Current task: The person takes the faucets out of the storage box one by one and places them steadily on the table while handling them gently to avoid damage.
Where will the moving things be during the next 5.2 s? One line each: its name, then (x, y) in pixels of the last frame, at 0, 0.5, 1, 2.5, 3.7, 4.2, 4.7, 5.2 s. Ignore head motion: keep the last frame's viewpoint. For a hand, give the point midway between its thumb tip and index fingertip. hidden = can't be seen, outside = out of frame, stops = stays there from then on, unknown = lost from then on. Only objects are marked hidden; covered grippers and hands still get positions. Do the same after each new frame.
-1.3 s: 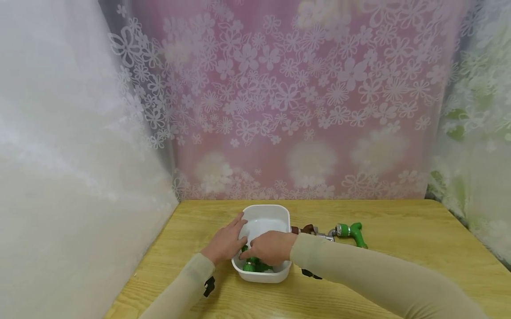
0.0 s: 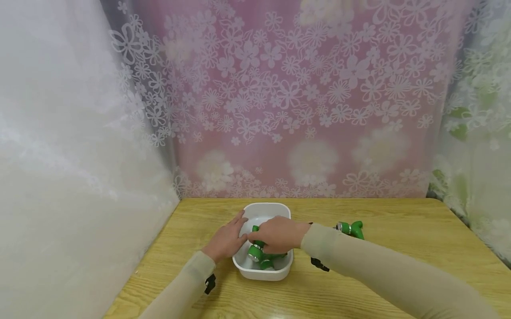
green faucet: (259, 245) (273, 235) (297, 229) (350, 224) (380, 226) (382, 230) stops
right hand: (264, 247) (277, 238) (298, 231) (348, 219) (377, 227) (379, 229) stops

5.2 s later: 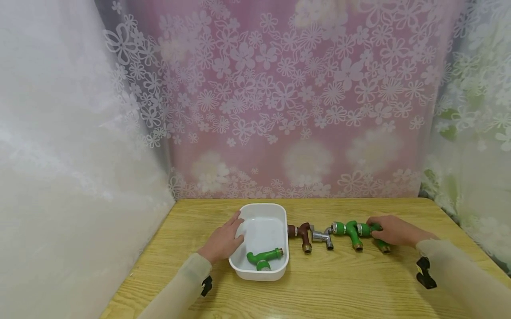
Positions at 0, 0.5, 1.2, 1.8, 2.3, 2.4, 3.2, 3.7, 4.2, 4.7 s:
right hand: (371, 230) (372, 230) (374, 229) (360, 225) (333, 224) (328, 224) (294, 225) (278, 234) (266, 238) (261, 251)

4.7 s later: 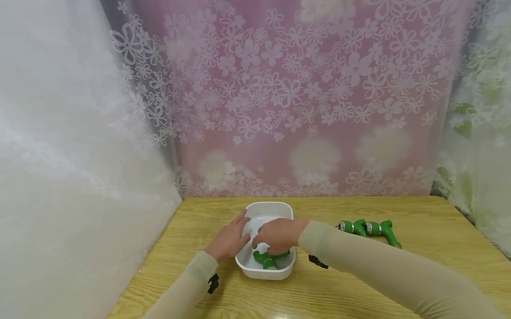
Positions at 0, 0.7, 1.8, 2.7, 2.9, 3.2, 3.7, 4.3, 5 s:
green faucet: (268, 258) (267, 260) (266, 259) (263, 239) (269, 235) (282, 228) (311, 218) (341, 209) (373, 211)
right hand: (266, 250) (269, 263) (271, 262) (268, 242) (274, 237) (286, 231) (313, 221) (341, 212) (370, 212)

